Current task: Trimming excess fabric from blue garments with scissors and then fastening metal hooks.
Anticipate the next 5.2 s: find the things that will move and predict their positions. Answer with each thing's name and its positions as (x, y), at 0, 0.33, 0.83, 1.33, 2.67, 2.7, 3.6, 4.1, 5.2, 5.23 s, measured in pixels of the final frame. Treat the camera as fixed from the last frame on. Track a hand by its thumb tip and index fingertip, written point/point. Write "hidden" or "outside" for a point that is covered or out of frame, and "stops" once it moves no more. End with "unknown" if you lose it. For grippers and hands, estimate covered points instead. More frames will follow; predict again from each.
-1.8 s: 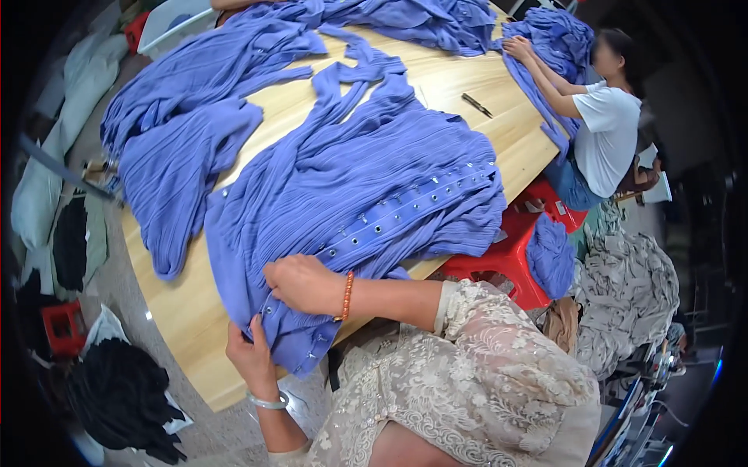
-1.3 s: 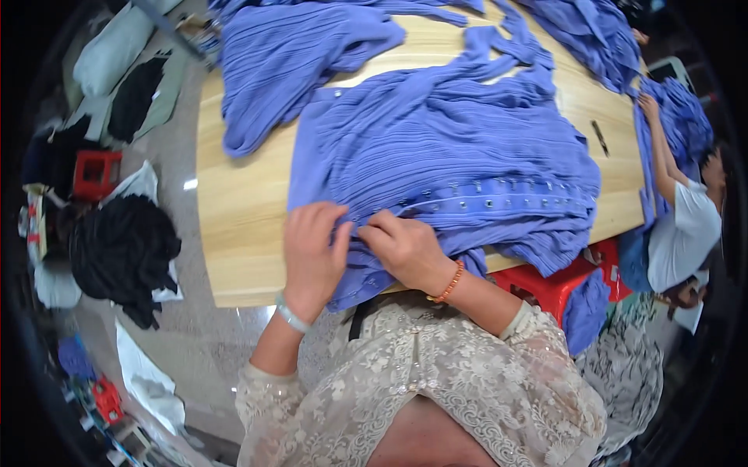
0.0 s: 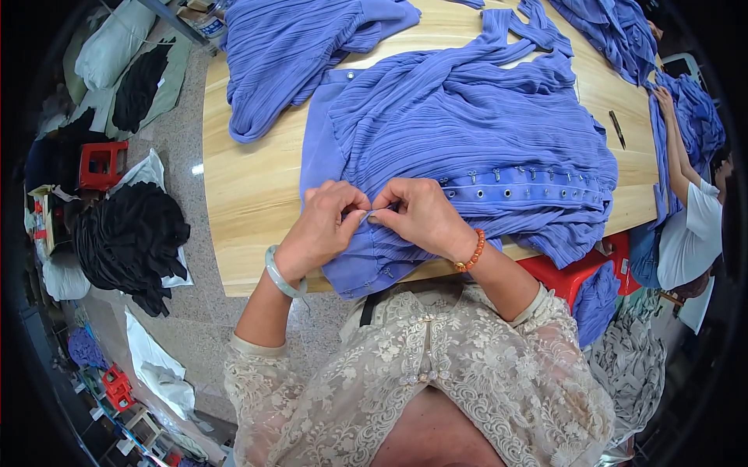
left hand: (361, 211)/(362, 210) (360, 210)/(359, 208) (392, 202)/(392, 187) (383, 200)/(387, 195) (412, 197)/(414, 186) (412, 197)/(414, 187) (409, 192)/(410, 195) (430, 188)/(433, 180) (431, 191)/(427, 188) (430, 191)/(427, 188)
right hand: (375, 216)/(381, 207) (384, 222)/(390, 213) (408, 225)/(411, 216) (404, 215)/(408, 208) (434, 213)/(440, 212) (433, 213)/(440, 212) (441, 214)/(448, 208) (458, 208)/(463, 204) stops

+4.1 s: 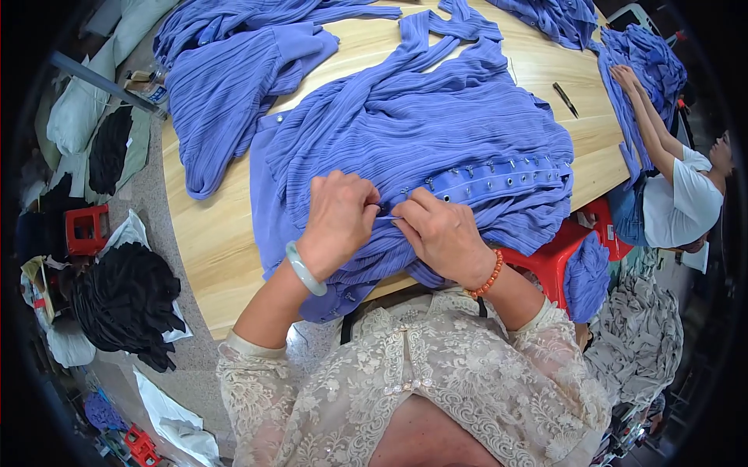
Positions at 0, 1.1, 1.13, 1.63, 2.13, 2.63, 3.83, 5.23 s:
blue ribbed garment with metal hooks: (401, 154) (403, 156) (402, 156) (411, 154) (414, 153) (414, 154) (411, 153) (422, 151)
left hand: (373, 208)/(373, 200) (371, 211)/(368, 209) (371, 212)/(369, 209) (401, 202)/(402, 190) (396, 200)/(400, 201) (399, 200)/(397, 201) (400, 203)/(398, 199) (415, 196)/(414, 186)
right hand: (400, 222)/(405, 217) (399, 220)/(407, 213) (404, 221)/(411, 215) (424, 216)/(426, 209) (412, 207)/(419, 199) (410, 209)/(419, 201) (415, 212)/(423, 204) (446, 212)/(447, 205)

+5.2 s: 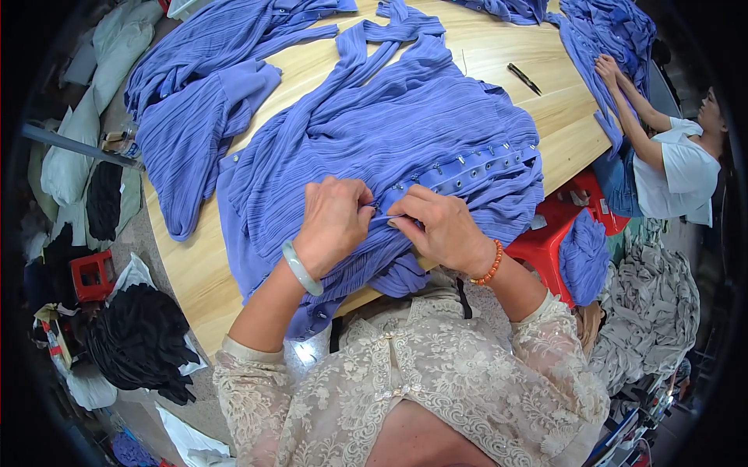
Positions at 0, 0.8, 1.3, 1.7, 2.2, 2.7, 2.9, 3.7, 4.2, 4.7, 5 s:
blue ribbed garment with metal hooks: (366, 166) (368, 157) (368, 157) (377, 158) (382, 155) (378, 156) (379, 155) (388, 147) stops
left hand: (368, 210)/(365, 201) (367, 212)/(365, 208) (363, 210)/(361, 208) (395, 201)/(387, 189) (389, 206)/(387, 201) (388, 200)/(386, 201) (396, 196)/(390, 195) (404, 192)/(402, 190) stops
right hand: (398, 221)/(398, 214) (382, 214)/(387, 208) (391, 219)/(399, 210) (419, 217)/(420, 209) (407, 209)/(412, 202) (413, 212)/(417, 207) (426, 212)/(431, 206) (421, 202)/(428, 194) stops

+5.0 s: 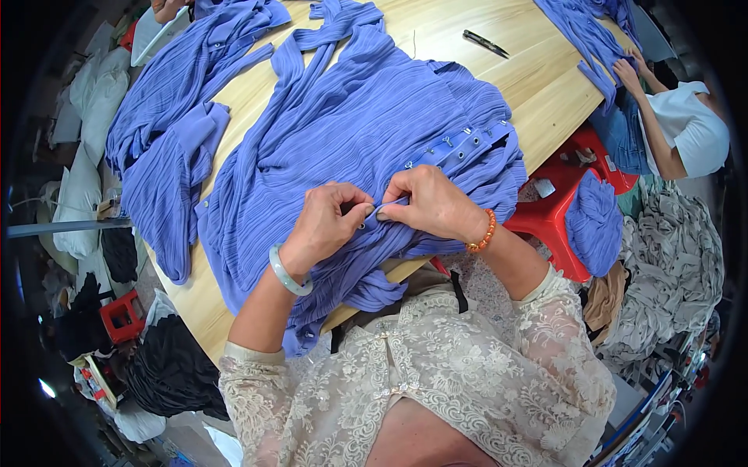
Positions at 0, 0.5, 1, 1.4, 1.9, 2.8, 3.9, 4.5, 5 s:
left hand: (367, 207)/(365, 205) (370, 208)/(366, 206) (368, 210)/(366, 209) (388, 191)/(377, 182) (389, 192)/(388, 189) (390, 193)/(390, 191) (388, 193)/(387, 190) (398, 184)/(388, 177) (404, 183)/(399, 174)
right hand: (385, 215)/(392, 207) (386, 216)/(391, 209) (388, 216)/(397, 212) (418, 210)/(422, 201) (406, 196)/(410, 189) (405, 200)/(413, 196) (406, 200)/(411, 193) (437, 199)/(441, 190) (429, 193)/(431, 184)

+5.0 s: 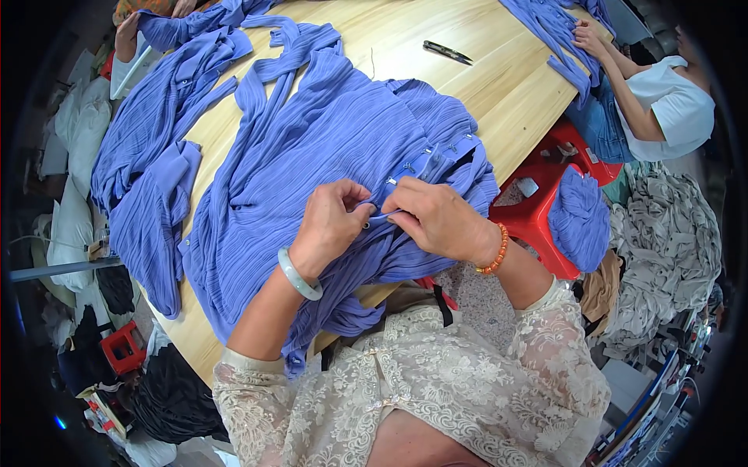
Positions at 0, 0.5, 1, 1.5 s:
left hand: (371, 208)/(365, 200) (373, 207)/(371, 206) (368, 205)/(367, 206) (390, 190)/(380, 183)
right hand: (394, 218)/(395, 209) (385, 214)/(393, 206) (396, 218)/(404, 209) (422, 209)/(426, 200)

